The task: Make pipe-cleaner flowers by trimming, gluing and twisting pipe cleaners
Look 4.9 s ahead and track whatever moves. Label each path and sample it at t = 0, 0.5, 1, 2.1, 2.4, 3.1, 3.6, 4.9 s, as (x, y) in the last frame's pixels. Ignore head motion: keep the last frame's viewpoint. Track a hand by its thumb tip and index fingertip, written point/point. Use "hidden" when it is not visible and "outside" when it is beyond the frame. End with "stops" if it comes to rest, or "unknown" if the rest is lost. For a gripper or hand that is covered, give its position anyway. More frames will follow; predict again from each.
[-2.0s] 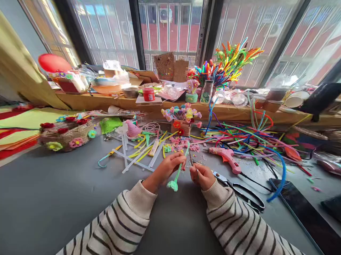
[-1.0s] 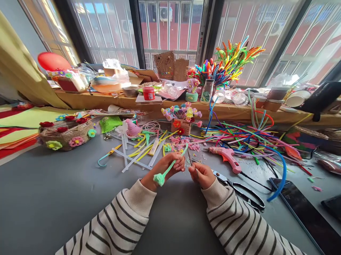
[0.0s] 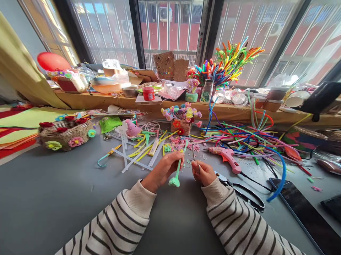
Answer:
small metal scissors: (194, 159) (190, 164) (191, 163) (191, 162) (191, 163) stops
right hand: (193, 161)/(196, 174) (186, 169)/(190, 180) (187, 168)/(192, 178) (188, 165)/(194, 176) (189, 168)/(190, 179) (186, 169)/(193, 178) stops

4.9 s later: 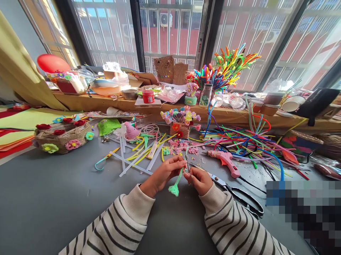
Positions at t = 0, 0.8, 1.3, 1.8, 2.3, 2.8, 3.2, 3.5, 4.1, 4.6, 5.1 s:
light green pipe-cleaner flower: (178, 180) (178, 180) (179, 181) (179, 181) (178, 184) (179, 184) (180, 184) (172, 183) (179, 185) (179, 194) (182, 193)
right hand: (184, 173)/(192, 183) (185, 172)/(191, 183) (185, 172)/(192, 182) (186, 170)/(192, 181) (189, 169)/(190, 181) (189, 168)/(192, 180) (190, 168)/(192, 180) (185, 171)/(191, 181) (186, 172)/(192, 182) (188, 172)/(187, 186) (189, 172)/(188, 185)

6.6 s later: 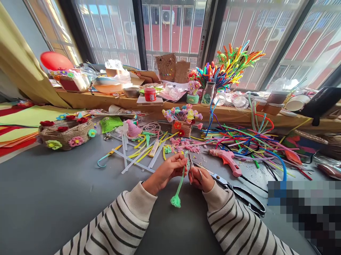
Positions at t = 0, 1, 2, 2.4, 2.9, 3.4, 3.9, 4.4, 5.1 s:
light green pipe-cleaner flower: (179, 189) (167, 182) (183, 192) (185, 193) (186, 193) (182, 191) (180, 188) (178, 185) (168, 182)
left hand: (187, 160)/(183, 163) (186, 160)/(182, 163) (190, 167)/(185, 170) (191, 167)/(185, 169) (190, 166)/(185, 169) (189, 164)/(185, 167) (188, 162)/(185, 166) stops
right hand: (193, 167)/(190, 181) (190, 171)/(198, 179) (192, 170)/(190, 184) (189, 171)/(190, 182) (190, 171)/(190, 181) (189, 169)/(193, 180) (191, 169)/(193, 180) (195, 165)/(191, 177) (191, 172)/(188, 184)

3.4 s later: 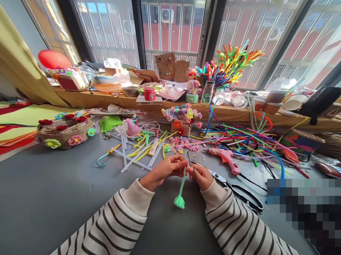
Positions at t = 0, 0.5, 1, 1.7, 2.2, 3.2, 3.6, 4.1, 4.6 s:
light green pipe-cleaner flower: (181, 190) (179, 187) (177, 184) (167, 180) (165, 181) (159, 177) stops
left hand: (188, 162)/(184, 166) (187, 161)/(184, 164) (186, 159)/(184, 164) (184, 160)/(182, 165) (183, 159)/(181, 164) (180, 159)/(177, 164) stops

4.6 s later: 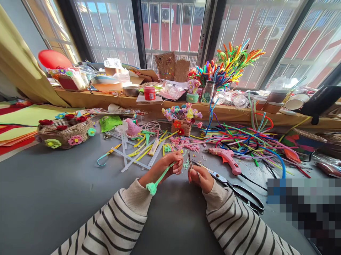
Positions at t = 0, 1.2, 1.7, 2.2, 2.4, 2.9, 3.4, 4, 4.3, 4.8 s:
light green pipe-cleaner flower: (160, 178) (156, 179) (156, 179) (155, 178) (155, 178) (155, 178) (156, 179) (156, 179) (156, 179) (167, 177)

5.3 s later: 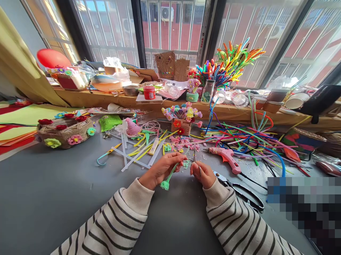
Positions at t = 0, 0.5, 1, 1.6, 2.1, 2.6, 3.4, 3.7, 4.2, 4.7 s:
light green pipe-cleaner flower: (170, 176) (169, 176) (168, 176) (167, 175) (168, 177) (167, 178) (167, 178) (167, 178) (168, 178) (184, 164)
small metal scissors: (195, 159) (192, 160) (193, 160) (194, 160) (198, 162) (199, 162) (198, 162) (199, 163) (202, 164) (210, 155)
left hand: (185, 158)/(185, 160) (185, 158)/(181, 162) (185, 159)/(182, 163) (185, 158)/(181, 162) (186, 159)/(184, 164) (187, 161)/(181, 165) (187, 162)/(182, 166) (187, 161)/(181, 165) (188, 161)/(184, 165) (188, 162)/(191, 164)
right hand: (192, 164)/(192, 176) (188, 167)/(199, 169) (190, 166)/(200, 168) (189, 167)/(203, 173) (196, 171)/(211, 174) (196, 171)/(209, 169) (196, 171)/(212, 173) (197, 170)/(212, 174) (203, 164)/(208, 175) (224, 149)/(210, 166)

